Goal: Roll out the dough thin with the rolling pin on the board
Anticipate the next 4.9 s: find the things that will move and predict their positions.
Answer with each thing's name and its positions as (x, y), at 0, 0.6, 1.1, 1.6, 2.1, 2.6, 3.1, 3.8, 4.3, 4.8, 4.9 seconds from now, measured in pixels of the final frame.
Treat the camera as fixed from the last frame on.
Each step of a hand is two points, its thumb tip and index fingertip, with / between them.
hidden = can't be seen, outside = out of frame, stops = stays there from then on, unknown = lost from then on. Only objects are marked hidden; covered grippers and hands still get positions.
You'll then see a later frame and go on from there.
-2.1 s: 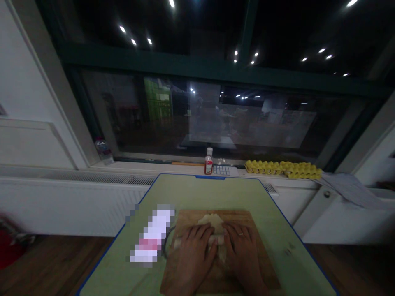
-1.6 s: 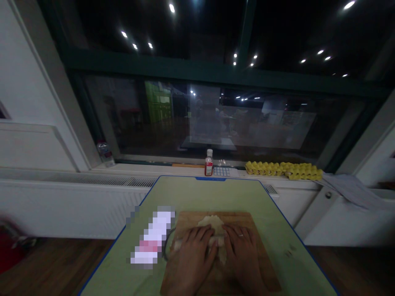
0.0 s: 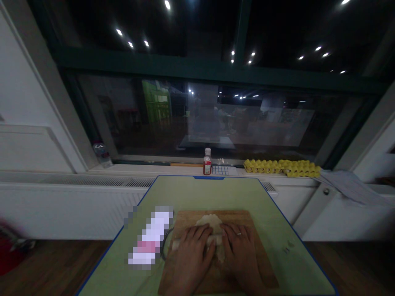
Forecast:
wooden rolling pin: (211, 241) (210, 241) (211, 241) (211, 241) (212, 240) (212, 239) (212, 239) (212, 231) stops
left hand: (210, 242)/(213, 232) (211, 242)/(213, 232) (210, 243)/(213, 231) (212, 243)/(212, 232) (206, 238)/(212, 230) (206, 239)/(209, 225) (202, 240)/(208, 224) (200, 234)/(206, 223) (203, 237)/(209, 225) stops
right hand: (226, 235)/(220, 228) (226, 234)/(220, 228) (226, 235)/(220, 228) (222, 236)/(218, 229) (224, 236)/(219, 229) (217, 240)/(217, 230) (225, 237)/(218, 229) (227, 233)/(224, 222) (217, 241)/(210, 231) (223, 236)/(215, 231) (222, 237)/(214, 233)

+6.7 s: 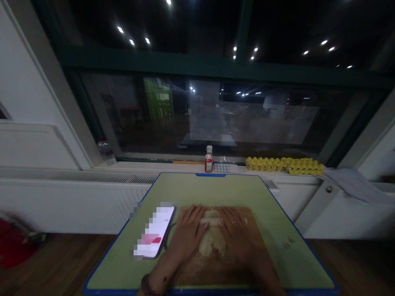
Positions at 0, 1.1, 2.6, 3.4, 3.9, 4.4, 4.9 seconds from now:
wooden rolling pin: (213, 222) (210, 207) (210, 208) (210, 208) (213, 226) (215, 227) (219, 250)
left hand: (205, 225)/(204, 210) (205, 199)/(202, 194) (206, 198)/(203, 193) (207, 200)/(203, 194) (214, 244)/(213, 219) (207, 226)/(207, 215) (206, 272)/(206, 243)
right hand: (222, 226)/(218, 212) (219, 201)/(214, 195) (215, 200)/(210, 197) (213, 199)/(209, 197) (221, 232)/(217, 214) (230, 231)/(225, 217) (235, 262)/(233, 239)

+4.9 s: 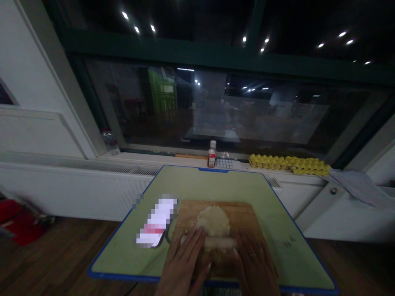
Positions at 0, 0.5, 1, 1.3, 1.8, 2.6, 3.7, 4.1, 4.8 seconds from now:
wooden rolling pin: (219, 243) (216, 228) (218, 242) (215, 228) (216, 250) (211, 230) (212, 229) (212, 234) (212, 234)
left hand: (206, 263)/(207, 236) (208, 230)/(207, 210) (207, 264)/(207, 236) (209, 233)/(206, 211) (198, 257)/(202, 241) (199, 220)/(196, 208) (199, 221)/(197, 206) (198, 229)/(200, 214) (199, 230)/(201, 218)
right hand: (235, 255)/(234, 234) (231, 225)/(228, 213) (233, 253)/(234, 230) (231, 228)/(228, 215) (236, 257)/(237, 237) (224, 228)/(221, 214) (224, 225)/(222, 211) (225, 232)/(224, 216) (225, 233)/(222, 217)

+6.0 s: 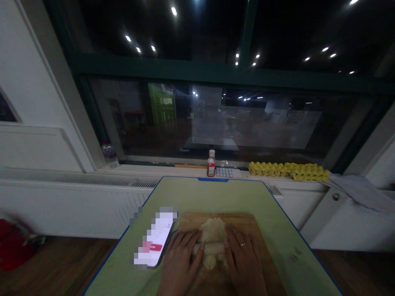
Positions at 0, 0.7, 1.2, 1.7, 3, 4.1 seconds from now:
left hand: (201, 246)/(203, 234) (201, 246)/(203, 236) (201, 247)/(203, 236) (201, 247)/(203, 237) (199, 240)/(200, 223) (199, 261)/(203, 237)
right hand: (229, 248)/(225, 231) (228, 248)/(224, 232) (229, 248)/(225, 232) (229, 248)/(224, 233) (224, 246)/(221, 227) (228, 252)/(225, 239)

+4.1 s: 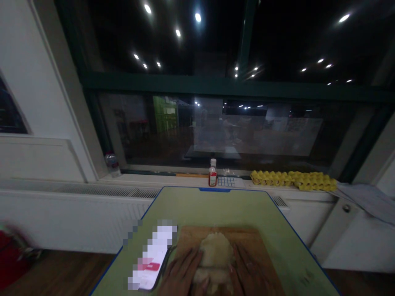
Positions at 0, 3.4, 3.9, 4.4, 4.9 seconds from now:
wooden rolling pin: (214, 276) (217, 267) (218, 271) (217, 270) (218, 274)
left hand: (200, 283)/(204, 256) (206, 263)/(206, 240) (207, 261)/(204, 241) (204, 258)/(204, 238) (203, 266)/(204, 242)
right hand: (231, 273)/(229, 258) (231, 254)/(225, 242) (225, 272)/(226, 249) (224, 267)/(225, 247) (229, 269)/(226, 250)

